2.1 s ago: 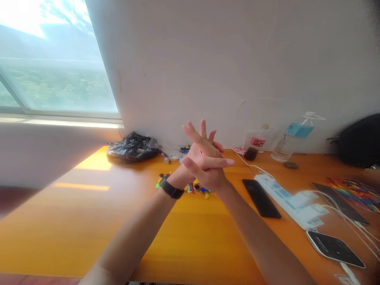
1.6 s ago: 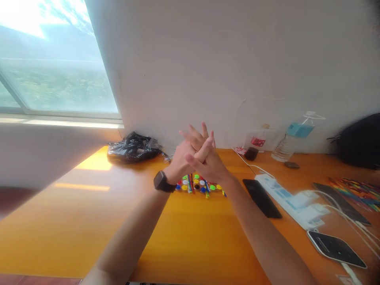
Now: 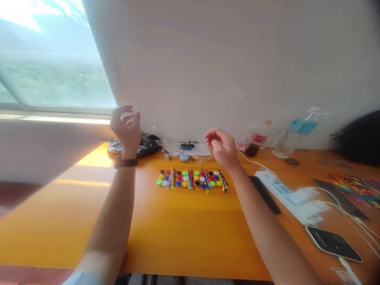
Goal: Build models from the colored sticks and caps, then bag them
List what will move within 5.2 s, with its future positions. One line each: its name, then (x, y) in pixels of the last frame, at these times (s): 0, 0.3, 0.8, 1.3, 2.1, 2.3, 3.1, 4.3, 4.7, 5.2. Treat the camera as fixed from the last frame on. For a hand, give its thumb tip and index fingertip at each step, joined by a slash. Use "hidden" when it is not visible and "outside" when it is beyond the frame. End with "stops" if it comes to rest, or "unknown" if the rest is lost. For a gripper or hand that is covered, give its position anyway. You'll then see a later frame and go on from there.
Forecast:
clear plastic zip bag: (142, 131) (181, 160) (181, 231) (179, 228) (176, 230) (178, 230) (176, 228) (187, 227) (201, 225) (186, 219)
left hand: (138, 114)/(133, 107) (184, 158)/(180, 146) (171, 220)/(164, 223) (181, 247)/(185, 216) (188, 244)/(189, 210) (188, 245)/(187, 210) (188, 245)/(187, 210) (185, 233)/(182, 191) (197, 225)/(205, 194) (187, 222)/(198, 194)
right hand: (212, 141)/(205, 140) (185, 169)/(185, 149) (201, 207)/(199, 208) (182, 250)/(178, 222) (204, 250)/(196, 236) (203, 243)/(196, 239) (197, 221)/(190, 212) (197, 219)/(198, 220) (210, 210)/(207, 206) (204, 198)/(188, 200)

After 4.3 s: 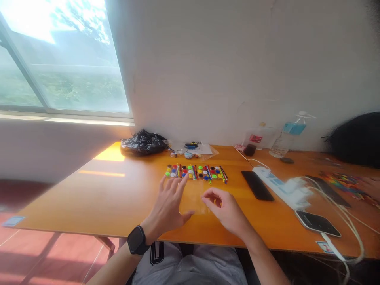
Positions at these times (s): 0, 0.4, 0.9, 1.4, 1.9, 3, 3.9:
clear plastic zip bag: (195, 201) (206, 197) (195, 194) (146, 166) (133, 172) stops
white plastic cap: (173, 175) (173, 175) (173, 175) (173, 175) (173, 175) hidden (190, 198)
left hand: (192, 210)/(190, 176) (202, 205)/(209, 179) (194, 203)/(203, 179) (152, 178)/(148, 164) (163, 169)/(164, 167) (178, 180)/(177, 181) (174, 179)/(173, 181)
right hand: (202, 199)/(203, 201) (213, 189)/(211, 190) (208, 180)/(195, 184) (208, 189)/(206, 192) (212, 203)/(209, 202) (193, 190)/(191, 191) (189, 201)/(189, 196)

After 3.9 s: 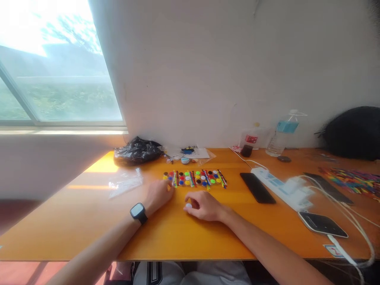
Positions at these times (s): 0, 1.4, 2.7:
white plastic cap: (188, 207) (192, 199) hidden
left hand: (171, 186)/(170, 189) (183, 189)/(185, 189) (194, 199)/(193, 201)
right hand: (187, 209)/(187, 204) (193, 187)/(193, 191) (194, 197)/(196, 198)

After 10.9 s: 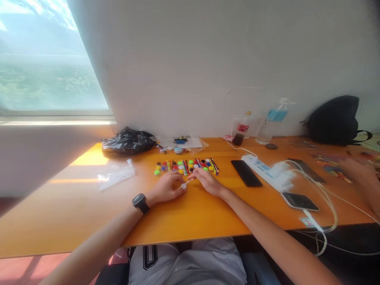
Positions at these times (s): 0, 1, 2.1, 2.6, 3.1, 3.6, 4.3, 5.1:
yellow plastic cap: (158, 168) (158, 168) (155, 168) hidden hidden hidden hidden (176, 178)
yellow plastic stick: hidden hidden hidden hidden hidden (170, 168) (200, 162) (198, 162)
left hand: (185, 188)/(184, 186) (167, 166)/(166, 163) (158, 165)/(157, 163) (162, 166)/(164, 168) (168, 171)/(167, 175) (166, 172)/(166, 175) (183, 190)/(188, 183) (178, 181)/(185, 176)
right hand: (194, 170)/(195, 185) (184, 188)/(180, 178) (186, 185)/(186, 185) (187, 180)/(188, 186) (187, 179)/(190, 187) (188, 180)/(190, 186) (195, 165)/(192, 172) (197, 171)/(196, 172)

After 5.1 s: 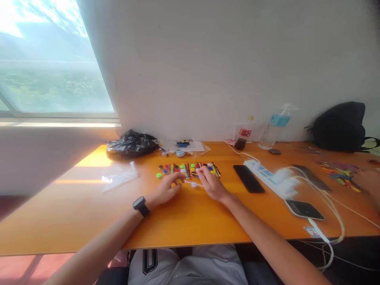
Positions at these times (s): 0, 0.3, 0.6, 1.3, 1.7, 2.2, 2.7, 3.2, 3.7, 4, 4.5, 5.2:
yellow plastic cap: (178, 181) (183, 184) (184, 184) (185, 187) (185, 187) (183, 186) (181, 183) (182, 180) (181, 178) (183, 184) (186, 187) (192, 187)
yellow plastic stick: (200, 166) (194, 172) (186, 182) (182, 189) (182, 188) (183, 183) (184, 181) (184, 179) (183, 178) (185, 186) (185, 189) (190, 185)
left hand: (180, 184)/(187, 180) (188, 188)/(189, 184) (190, 189)/(191, 183) (189, 190)/(194, 186) (187, 189)/(190, 186) (183, 182)/(185, 180) (186, 182)/(184, 180) (185, 179)/(184, 178) (182, 180)/(182, 178) (182, 183)/(183, 182) (184, 188)/(187, 185) (175, 177)/(178, 175)
right hand: (199, 175)/(198, 176) (201, 172)/(198, 172) (190, 185)/(191, 179) (188, 190)/(193, 188) (189, 188)/(191, 187) (192, 180)/(191, 181) (197, 178)/(200, 188) (204, 171)/(207, 188) (197, 175)/(200, 182) (194, 185)/(194, 184) (193, 187)/(191, 185) (196, 190)/(190, 187)

